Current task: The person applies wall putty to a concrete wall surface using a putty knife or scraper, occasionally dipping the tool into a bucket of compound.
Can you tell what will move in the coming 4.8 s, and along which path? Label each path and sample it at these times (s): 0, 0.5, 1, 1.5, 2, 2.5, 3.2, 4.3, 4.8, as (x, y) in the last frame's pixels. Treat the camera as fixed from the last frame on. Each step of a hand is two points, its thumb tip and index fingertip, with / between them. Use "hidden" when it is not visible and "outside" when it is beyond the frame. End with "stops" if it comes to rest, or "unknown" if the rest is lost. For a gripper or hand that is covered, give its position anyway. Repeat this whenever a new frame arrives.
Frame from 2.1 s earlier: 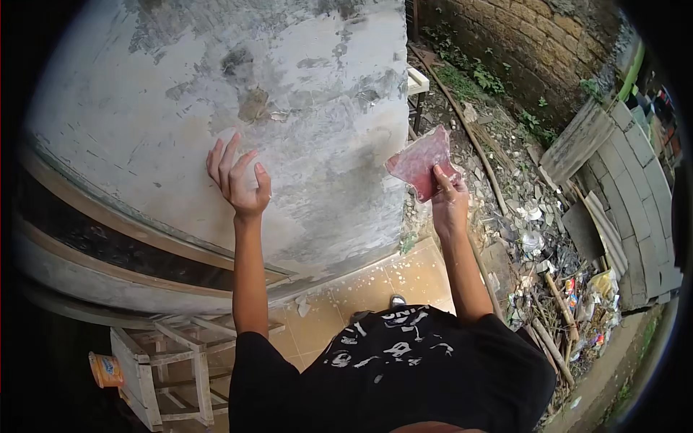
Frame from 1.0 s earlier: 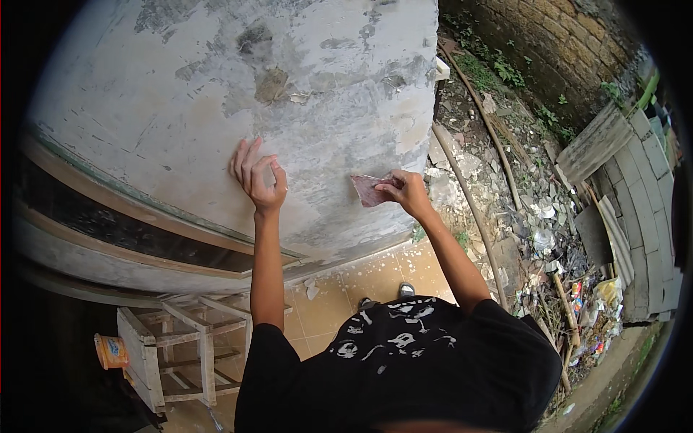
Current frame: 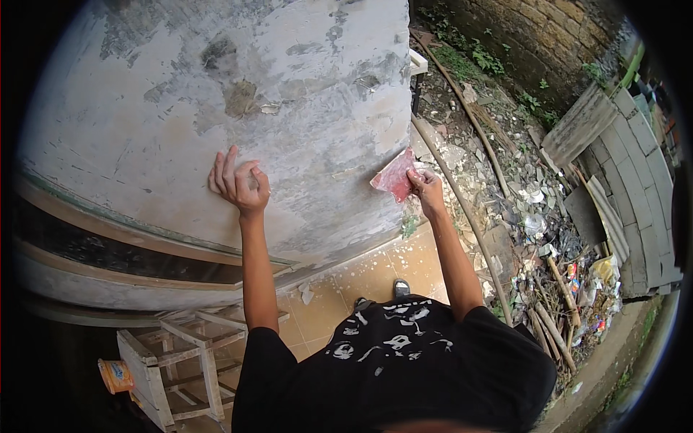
red plastic putty scraper: (396, 176) (394, 193) (443, 132) (416, 78) (409, 130) (383, 70) (383, 103) (355, 57) (291, 120)
left hand: (254, 165)/(255, 161) (255, 163)/(255, 159) (253, 170)/(249, 163) (240, 155)/(236, 149) (243, 158)/(239, 152) (241, 159)/(240, 155) (243, 155)/(243, 153) (232, 160)/(233, 158) (195, 164)/(197, 163)
right hand: (409, 172)/(409, 176) (403, 189)/(408, 196) (450, 147)/(456, 134) (431, 92)/(423, 77) (431, 129)/(416, 117) (407, 87)/(387, 66) (409, 95)/(395, 91) (388, 69)/(357, 48) (316, 140)/(286, 116)

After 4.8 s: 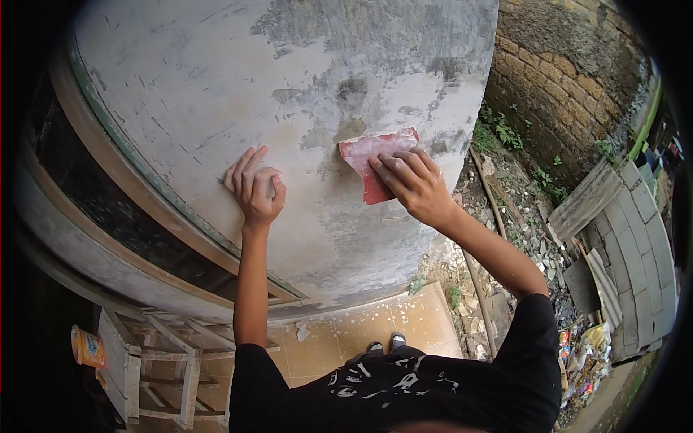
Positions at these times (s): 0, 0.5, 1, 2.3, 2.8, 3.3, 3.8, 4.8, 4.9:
red plastic putty scraper: (377, 161) (365, 158) (359, 130) (354, 178) (360, 123) (361, 202) (355, 170) (354, 159) (352, 197)
right hand: (392, 183)/(375, 157) (392, 162)/(374, 156) (385, 142)/(362, 123) (374, 194)/(355, 172) (382, 140)/(364, 120) (381, 220)/(361, 202) (375, 193)/(351, 175) (374, 183)/(350, 161) (370, 216)/(352, 198)

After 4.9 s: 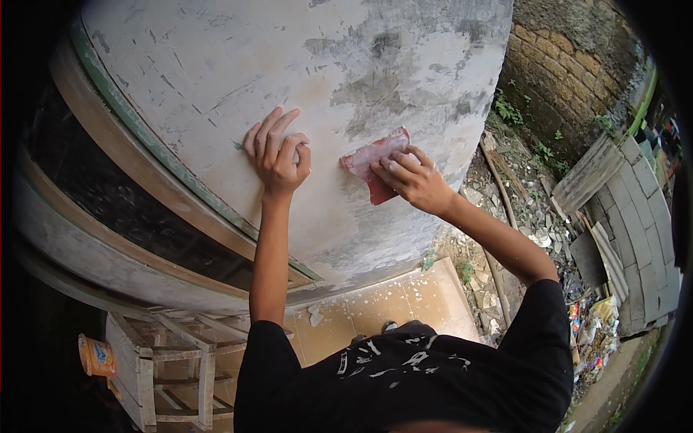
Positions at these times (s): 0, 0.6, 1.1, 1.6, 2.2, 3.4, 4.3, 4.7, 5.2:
red plastic putty scraper: (376, 162) (368, 107) (430, 218) (429, 206) (410, 190) (415, 193) (388, 198) (376, 153) (395, 219)
left hand: (295, 140)/(303, 143) (293, 139)/(300, 140) (309, 154)/(316, 159) (316, 167)/(320, 172) (316, 161)/(321, 166) (299, 174)/(276, 155) (307, 179)/(283, 156) (298, 179)/(279, 154) (292, 178)/(278, 155)
right hand: (396, 181)/(377, 163) (391, 131)/(371, 109) (436, 220)/(431, 220) (431, 207)/(428, 208) (415, 193)/(411, 193) (422, 202)/(418, 203) (399, 217)/(384, 200) (398, 167)/(380, 149) (402, 224)/(392, 213)

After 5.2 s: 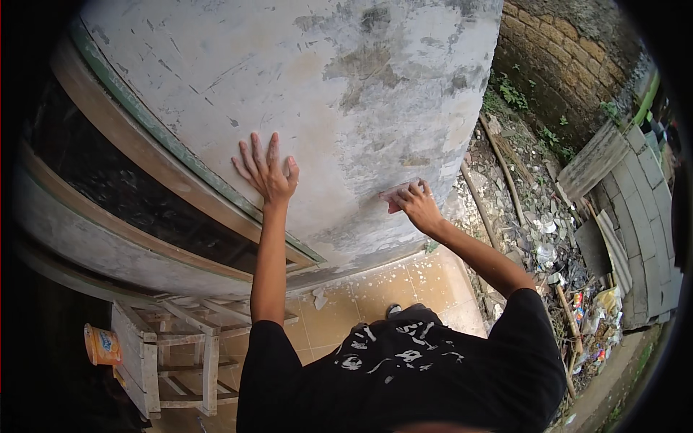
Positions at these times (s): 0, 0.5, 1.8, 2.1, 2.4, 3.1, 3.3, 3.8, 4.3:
red plastic putty scraper: (395, 198) (396, 161) (411, 193) (420, 187) (422, 146) (422, 236) (427, 242) (436, 246) (441, 225)
left hand: (289, 157)/(275, 134) (288, 159)/(272, 135) (312, 163)/(302, 141) (313, 161)/(304, 140) (313, 161)/(302, 139) (323, 178)/(317, 167) (345, 207)/(342, 205) (364, 222)/(361, 217) (362, 216)/(362, 210)
right hand: (402, 203)/(391, 192) (412, 183)/(396, 165) (416, 196)/(414, 197) (422, 181)/(420, 182) (424, 155)/(423, 154) (427, 237)/(424, 235) (432, 244)/(428, 243) (443, 248)/(439, 247) (443, 226)/(440, 226)

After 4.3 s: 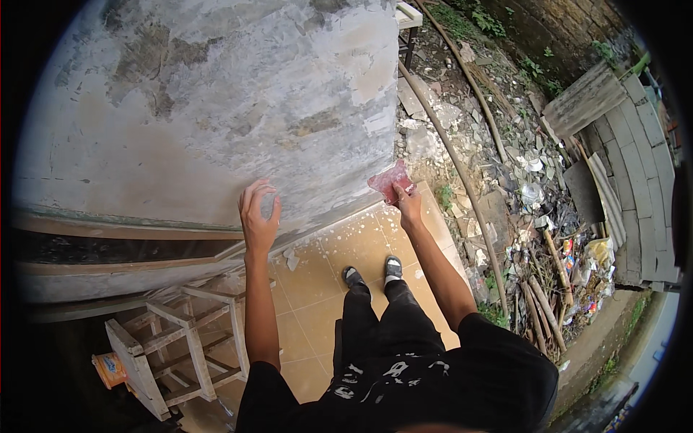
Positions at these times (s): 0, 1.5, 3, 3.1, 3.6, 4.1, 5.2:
red plastic putty scraper: (391, 182) (293, 228) (320, 197) (317, 204) (326, 204) (253, 147) outside
left hand: (274, 199)/(271, 192) (202, 198)/(209, 192) (211, 184)/(218, 190) (215, 183)/(221, 190) (250, 211)/(250, 200) (259, 236)/(258, 198) (133, 140)/(126, 122)
right hand: (393, 183)/(391, 183) (293, 229)/(293, 227) (322, 205)/(319, 209) (321, 210)/(318, 210) (326, 224)/(323, 215) (288, 175)/(248, 158) outside

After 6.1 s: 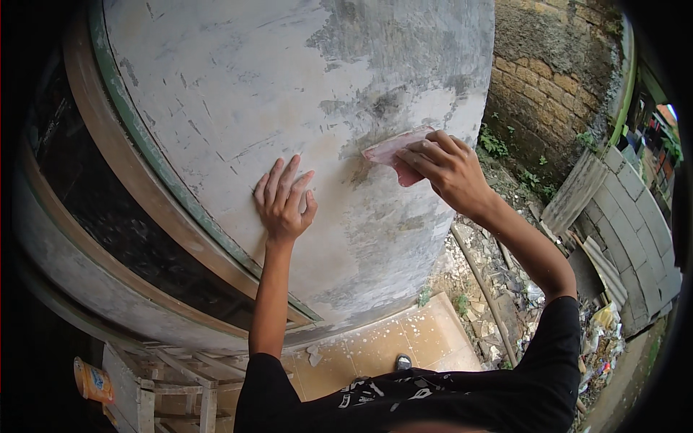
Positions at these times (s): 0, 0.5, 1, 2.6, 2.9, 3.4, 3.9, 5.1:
red plastic putty scraper: (400, 153) (397, 151) (434, 118) (470, 103) (470, 84) (470, 118) (472, 115) (380, 398)
left hand: (306, 189)/(309, 172) (301, 192)/(305, 178) (327, 169)/(330, 153) (319, 171)/(322, 155) (320, 171)/(324, 157) (317, 172)/(319, 158) (322, 168)/(327, 156) (320, 400)/(318, 397)
right hand: (421, 169)/(402, 152) (415, 169)/(395, 147) (453, 138)/(436, 115) (483, 102)/(471, 96) (486, 96)/(475, 83) (483, 132)/(471, 109) (483, 130)/(470, 108) (394, 396)/(388, 396)

